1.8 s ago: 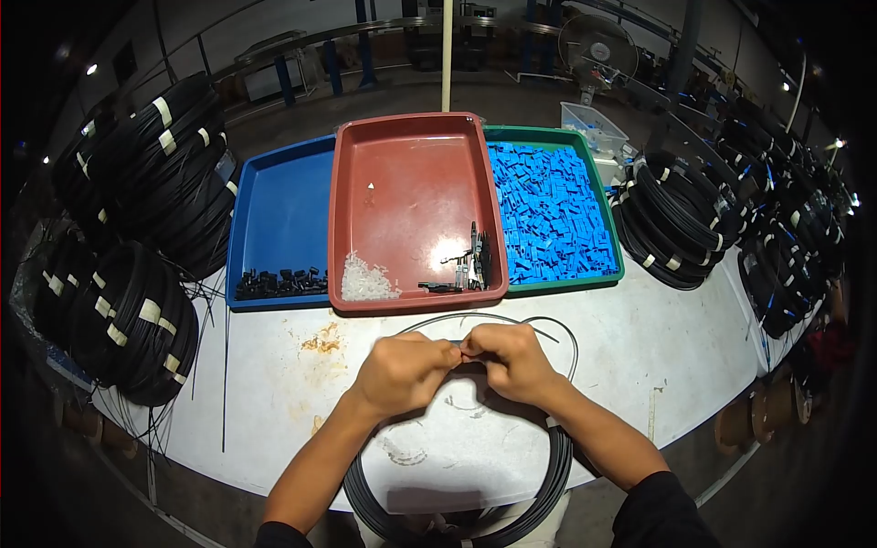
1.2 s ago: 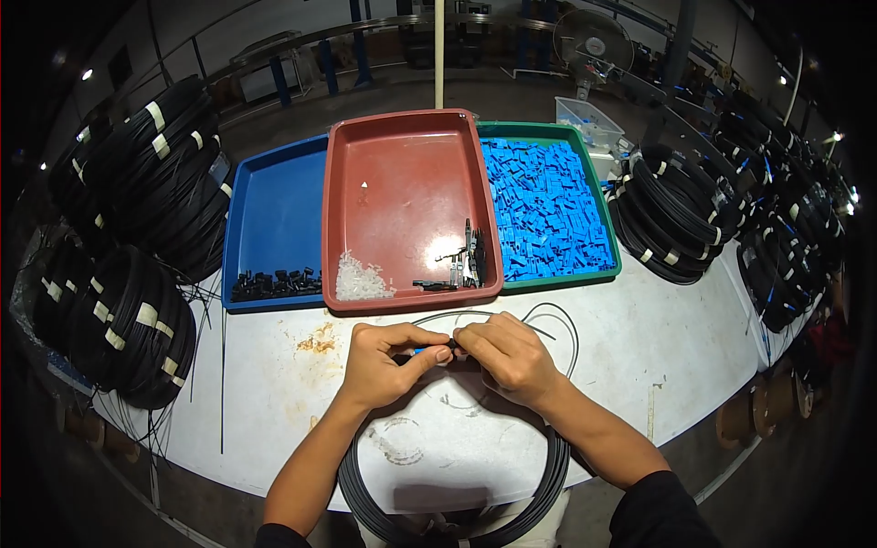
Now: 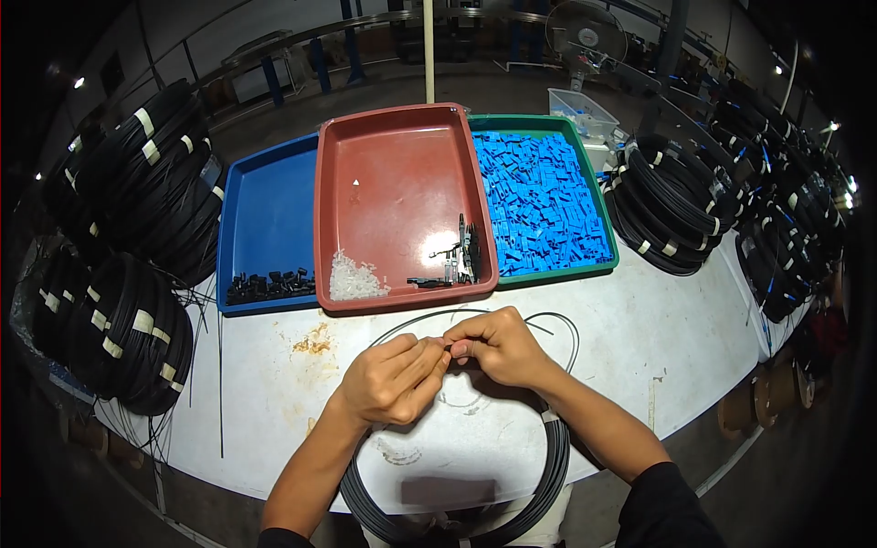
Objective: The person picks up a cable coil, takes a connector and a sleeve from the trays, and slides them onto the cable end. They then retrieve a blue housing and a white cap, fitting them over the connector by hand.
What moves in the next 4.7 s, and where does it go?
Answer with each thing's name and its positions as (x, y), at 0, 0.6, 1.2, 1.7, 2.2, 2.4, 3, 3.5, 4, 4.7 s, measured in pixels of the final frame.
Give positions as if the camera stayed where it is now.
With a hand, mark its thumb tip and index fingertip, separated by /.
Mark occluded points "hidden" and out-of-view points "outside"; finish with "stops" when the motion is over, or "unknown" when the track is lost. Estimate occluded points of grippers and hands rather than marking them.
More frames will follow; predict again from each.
black cable coil with tape bands: (455, 445) (454, 446) (453, 444) (452, 441) (449, 448) (448, 449) (450, 448) (410, 451) (437, 436) (497, 408)
blue-tipped connector: hidden hidden hidden (424, 347) (429, 342) (438, 324) (420, 331) (444, 285) (596, 306) (599, 316)
left hand: (435, 360)/(442, 351) (438, 358)/(439, 355) (441, 358)/(446, 352) (441, 355)/(409, 281) (432, 353)/(414, 291) (361, 305)/(354, 276) (345, 303)/(348, 292) (357, 311)/(362, 307) (450, 381)/(438, 304) (408, 372)/(425, 291)
right hand: (456, 348)/(446, 342) (452, 349)/(448, 338) (456, 349)/(451, 338) (452, 347)/(452, 334) (452, 348)/(451, 334) (451, 339)/(447, 328) (410, 378)/(429, 333) (402, 345)/(425, 298) (478, 336)/(528, 289) (546, 337)/(558, 292)

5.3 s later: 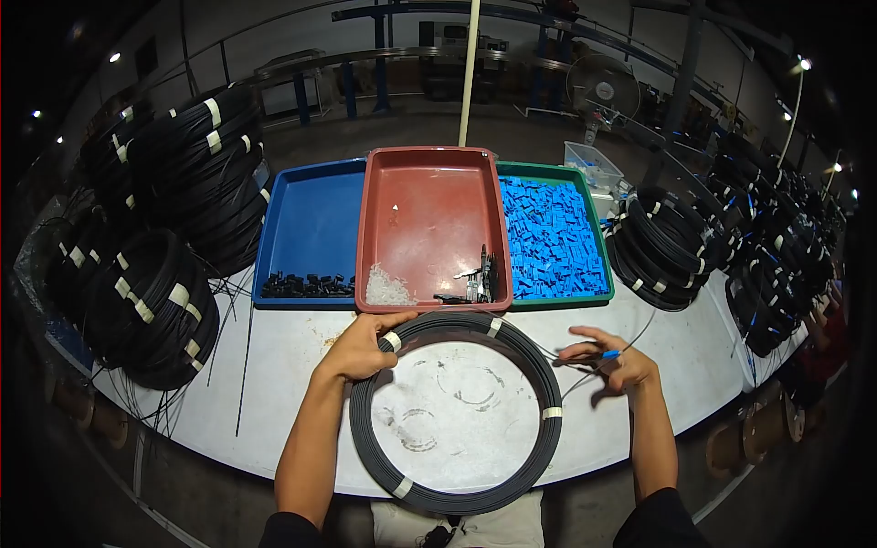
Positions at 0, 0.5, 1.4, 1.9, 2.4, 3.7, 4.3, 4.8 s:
black cable coil with tape bands: (456, 411) (453, 418) (447, 423) (427, 420) (410, 399) (404, 393) stops
blue-tipped connector: (608, 355) (616, 323) (584, 355) stops
left hand: (391, 363)/(415, 314) (383, 374)/(404, 333) (387, 360)/(421, 327) (305, 319)/(310, 307) (282, 288)/(286, 283) (292, 266)/(300, 257) (283, 259)/(288, 250) (261, 269)/(278, 259)
right hand: (609, 385)/(571, 329) (624, 294)/(618, 296) (475, 262)/(476, 263) (385, 295)/(388, 294) (383, 313)/(384, 311) (359, 322)/(363, 320) stops

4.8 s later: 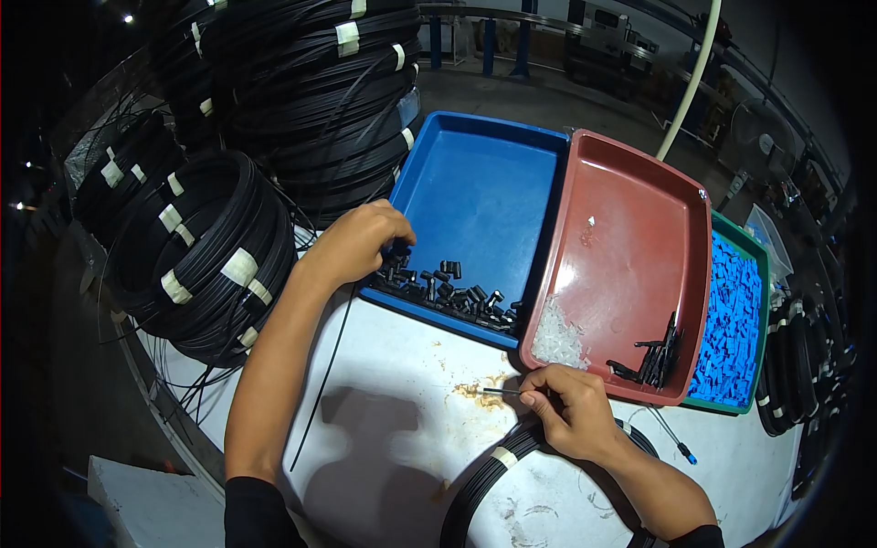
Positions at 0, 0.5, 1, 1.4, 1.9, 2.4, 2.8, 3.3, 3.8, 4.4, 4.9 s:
black cable coil with tape bands: (555, 510) (554, 509) (555, 508) (554, 510) (561, 524) (578, 543) (592, 544) (596, 545) stops
small black sleeve: hidden hidden hidden hidden (433, 251) (657, 376) (644, 407) (643, 425) (640, 428) (653, 433) (649, 450)
left hand: (381, 248)/(411, 240) (392, 260)/(406, 247) (396, 271)/(404, 259) (395, 267)/(401, 259) (430, 259)/(437, 246) (658, 378)/(658, 362) (639, 414)/(644, 399) (639, 433)/(642, 420) (633, 434)/(640, 423) (645, 436)/(649, 426) (641, 450)/(646, 441)
right hand: (524, 395)/(527, 391) (525, 396)/(529, 391) (525, 397)/(528, 393) (523, 403)/(526, 397) (546, 416)/(544, 402) (674, 412)/(675, 412) (677, 418)/(677, 417) (673, 435)/(676, 435) (668, 440)/(670, 438) (667, 443)/(674, 440) (651, 457)/(660, 448)

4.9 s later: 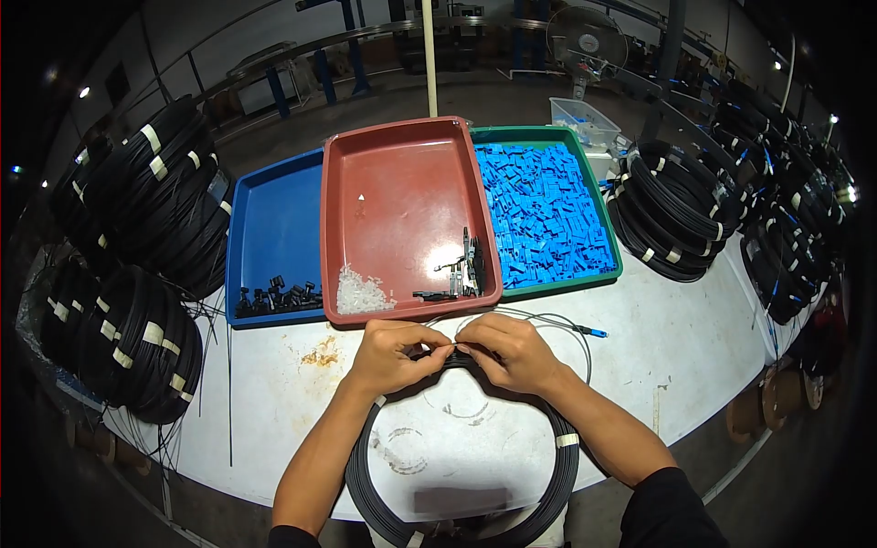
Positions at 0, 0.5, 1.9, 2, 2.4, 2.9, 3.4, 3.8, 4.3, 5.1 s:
black connector body: hidden hidden (435, 330) (430, 330) (427, 328) (434, 336) (431, 349) (431, 347) (432, 345) (438, 347)
left hand: (447, 348)/(446, 339) (434, 269)/(436, 256) (437, 340)/(449, 325) (431, 340)/(441, 323) (430, 339)/(432, 310) (434, 346)/(425, 313) (440, 356)/(438, 335) (439, 355)/(440, 336) stops

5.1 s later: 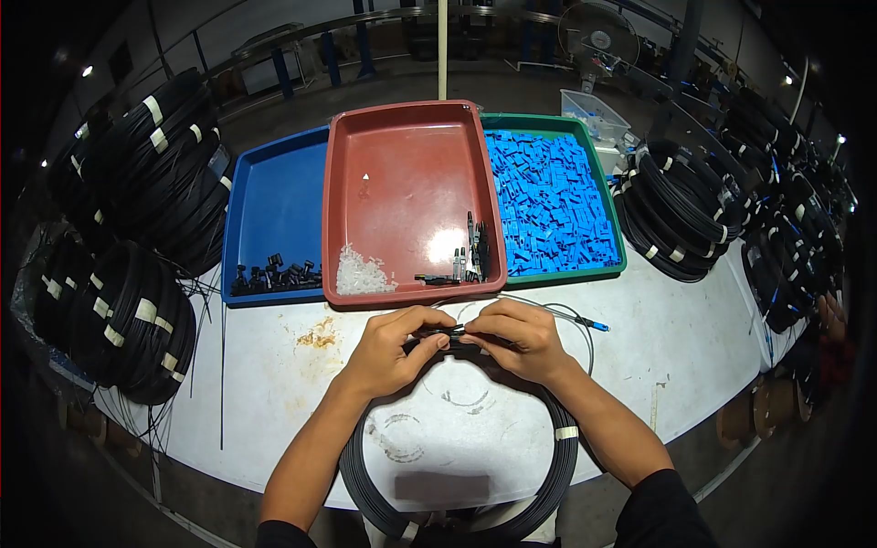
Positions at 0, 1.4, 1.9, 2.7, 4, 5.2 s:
left hand: (447, 340)/(450, 323) (449, 343)/(451, 329) (440, 337)/(436, 324) (449, 343)/(448, 328) (454, 348)/(457, 340) (456, 360)/(465, 349)
right hand: (467, 343)/(470, 328) (467, 342)/(468, 328) (476, 342)/(466, 318) (482, 347)/(471, 333) (470, 356)/(473, 346) (475, 350)/(481, 345)

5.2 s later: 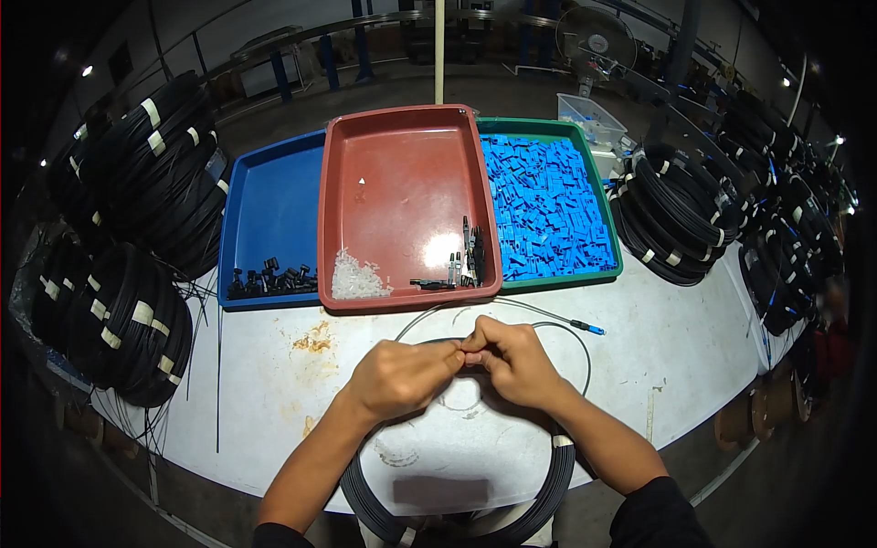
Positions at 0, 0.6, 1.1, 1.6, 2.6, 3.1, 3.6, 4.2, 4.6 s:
black cable coil with tape bands: (456, 448) (457, 448) (457, 448) (457, 448) (459, 449) (454, 448) (454, 452) (449, 434) (441, 424)
left hand: (450, 365)/(459, 354) (453, 366)/(456, 355) (451, 362)/(453, 354) (451, 362)/(454, 348) (443, 346)/(429, 336) (443, 352)/(412, 362) (348, 260)/(350, 242) (379, 281)/(388, 275) (378, 285)/(385, 280)
right hand: (469, 354)/(475, 350) (470, 357)/(472, 350) (470, 362)/(470, 354) (472, 365)/(469, 355) (479, 361)/(460, 341) stops

